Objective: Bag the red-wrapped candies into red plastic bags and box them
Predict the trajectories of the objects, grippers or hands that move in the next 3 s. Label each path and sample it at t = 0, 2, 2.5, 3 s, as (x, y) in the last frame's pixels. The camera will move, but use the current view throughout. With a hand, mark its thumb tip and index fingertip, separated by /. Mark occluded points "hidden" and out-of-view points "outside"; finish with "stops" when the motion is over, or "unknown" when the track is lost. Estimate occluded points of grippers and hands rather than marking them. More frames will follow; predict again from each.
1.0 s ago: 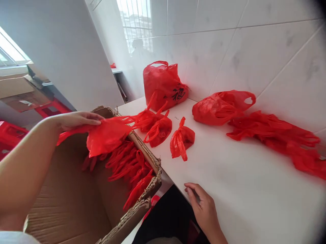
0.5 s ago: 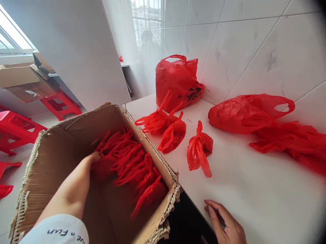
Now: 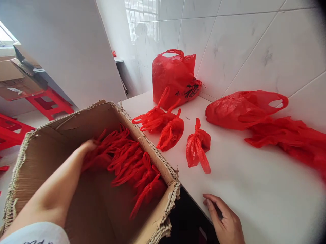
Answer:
small knotted red bag of candies: (198, 146) hidden hidden (100, 168)

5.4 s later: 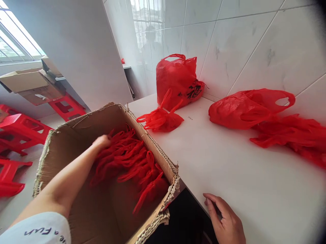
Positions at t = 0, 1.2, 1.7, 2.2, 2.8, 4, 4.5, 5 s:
small knotted red bag of candies: (168, 122) (119, 155) (112, 167) (105, 179) hidden hidden hidden hidden
small knotted red bag of candies: (156, 117) (156, 117) (156, 117) (156, 117) (149, 112) (120, 194) hidden hidden
right hand: (209, 202)/(205, 197) (211, 204)/(205, 198) (211, 203)/(205, 198) (210, 202)/(204, 197) (212, 203)/(205, 197) (211, 204)/(205, 198) (210, 203)/(205, 197) (226, 219)/(216, 213)

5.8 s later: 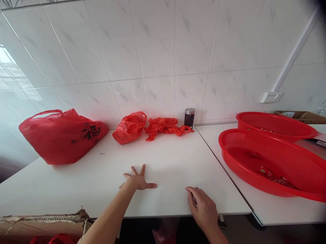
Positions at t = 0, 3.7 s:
left hand: (158, 185)/(142, 166) outside
right hand: (192, 194)/(187, 190) (158, 203)/(156, 204)

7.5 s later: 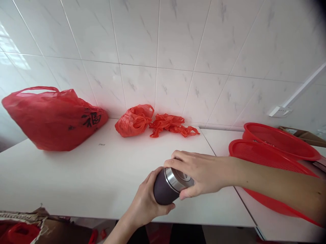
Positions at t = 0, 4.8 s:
left hand: (171, 205)/(165, 168) (179, 125)/(208, 89)

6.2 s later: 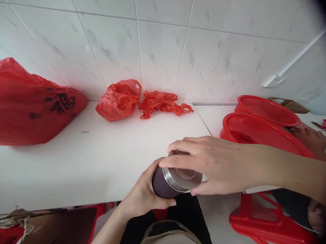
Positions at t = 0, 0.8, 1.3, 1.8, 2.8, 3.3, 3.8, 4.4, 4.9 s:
dark purple thermos cup: (167, 183) (165, 212) (164, 184) (174, 173) (194, 94) (188, 98) stops
round steel thermos lid: (183, 174) (177, 196) (175, 160) (186, 157) (202, 79) (192, 86) stops
empty red plastic bag: (179, 108) (179, 108) (179, 108) (179, 108) (179, 108) (179, 108) (175, 107) (171, 140) (176, 144)
left hand: (176, 205)/(168, 158) outside/(184, 194) (173, 200)/(174, 162) (182, 188)/(179, 157) (172, 142)/(169, 137) unknown
right hand: (191, 189)/(161, 168) (198, 214)/(149, 200) (177, 180)/(163, 150) (174, 162)/(179, 148) (195, 83)/(201, 74) (186, 86)/(191, 84) (180, 107)/(181, 103) (179, 147)/(176, 141) (206, 147)/(199, 143)

